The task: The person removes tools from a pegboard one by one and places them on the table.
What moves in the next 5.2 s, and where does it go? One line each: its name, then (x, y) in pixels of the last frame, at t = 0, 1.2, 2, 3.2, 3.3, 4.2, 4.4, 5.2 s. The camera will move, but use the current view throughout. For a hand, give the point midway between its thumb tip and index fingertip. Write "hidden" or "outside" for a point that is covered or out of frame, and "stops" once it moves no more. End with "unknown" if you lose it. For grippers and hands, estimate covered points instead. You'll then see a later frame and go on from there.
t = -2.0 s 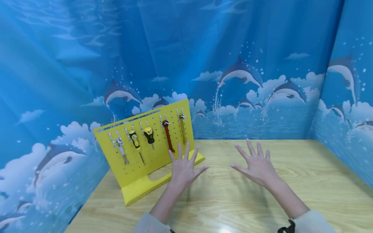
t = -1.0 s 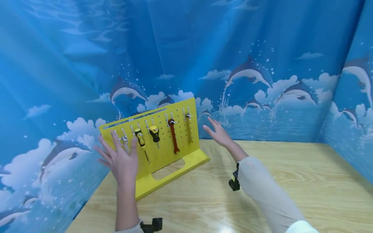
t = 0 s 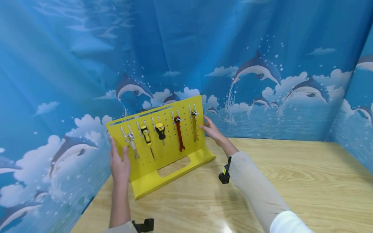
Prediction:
yellow pegboard tool stand: (162, 144) (175, 145) (184, 146) (194, 149) (194, 148) (198, 151) stops
small silver wrench: (134, 146) (142, 144) (150, 143) (159, 141) (159, 141) (162, 142) stops
long yellow and black screwdriver: (148, 140) (156, 142) (163, 142) (171, 142) (171, 142) (174, 142) stops
stubby yellow and black screwdriver: (161, 133) (169, 135) (177, 136) (185, 138) (185, 138) (188, 140) stops
left hand: (115, 142) (125, 141) (134, 138) (144, 135) (144, 135) (148, 135) stops
right hand: (202, 121) (217, 129) (229, 134) (241, 141) (242, 142) (247, 146) (248, 147) (253, 147)

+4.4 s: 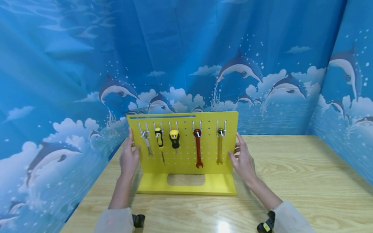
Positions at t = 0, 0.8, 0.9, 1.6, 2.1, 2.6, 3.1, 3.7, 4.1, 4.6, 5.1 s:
small silver wrench: (148, 143) (148, 143) (148, 143) (148, 143) (149, 143) (151, 146) (149, 150) (147, 153) (149, 154) (174, 160) (198, 166)
left hand: (133, 137) (134, 138) (134, 138) (145, 141) (144, 140) (145, 140) (144, 142) (141, 144) (143, 145) (169, 149) (194, 155)
right hand: (233, 143) (237, 144) (233, 145) (160, 155) (154, 157) (154, 159) (152, 161) (149, 166) (152, 167) (177, 174) (199, 179)

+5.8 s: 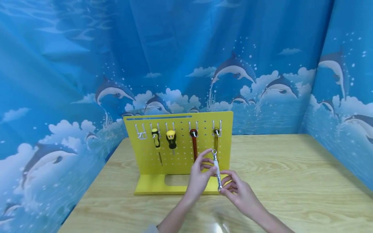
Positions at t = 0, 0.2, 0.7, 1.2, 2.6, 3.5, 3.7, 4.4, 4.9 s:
small silver wrench: (217, 170) (223, 171) (234, 174) (239, 177) (238, 185) (238, 188) stops
left hand: (214, 159) (220, 161) (230, 161) (235, 166) (236, 177) (235, 179) (235, 180) (235, 181) (234, 177)
right hand: (219, 182) (223, 182) (235, 183) (240, 186) (240, 194) (240, 194) (240, 194) (239, 194) (244, 186)

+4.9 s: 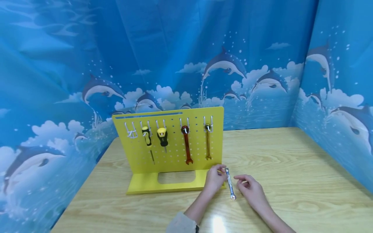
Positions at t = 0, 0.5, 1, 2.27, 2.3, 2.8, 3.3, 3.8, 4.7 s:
long yellow and black screwdriver: (149, 142) (149, 142) (149, 142) (150, 145) (150, 145) (150, 148) (150, 150) (154, 150) (184, 150)
left hand: (227, 173) (216, 166) (180, 155) (147, 139) (147, 139) (146, 141) (146, 143) (150, 143) (181, 141)
right hand: (236, 180) (225, 176) (194, 169) (152, 168) (152, 168) (154, 173) (154, 177) (159, 177) (187, 177)

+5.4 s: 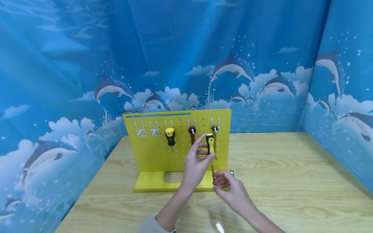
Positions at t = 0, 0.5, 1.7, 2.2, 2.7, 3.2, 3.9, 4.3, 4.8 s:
long yellow and black screwdriver: (212, 156) (226, 160) (240, 173) (239, 177) (239, 180) stops
left hand: (210, 144) (224, 148) (237, 161) (236, 167) (236, 170) (237, 170) stops
right hand: (213, 183) (228, 187) (242, 193) (243, 196) stops

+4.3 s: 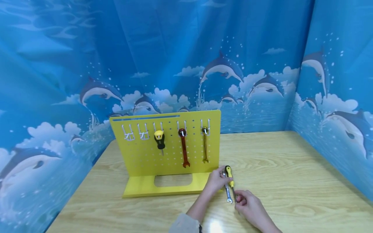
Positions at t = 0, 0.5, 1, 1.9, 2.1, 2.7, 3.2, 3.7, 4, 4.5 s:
left hand: (228, 173) (228, 173) (228, 173) (228, 173) (223, 168) (174, 143) (158, 140) stops
right hand: (236, 200) (236, 199) (235, 198) (239, 191) (233, 185) (192, 165) (165, 156) (162, 157) (163, 159) (163, 164)

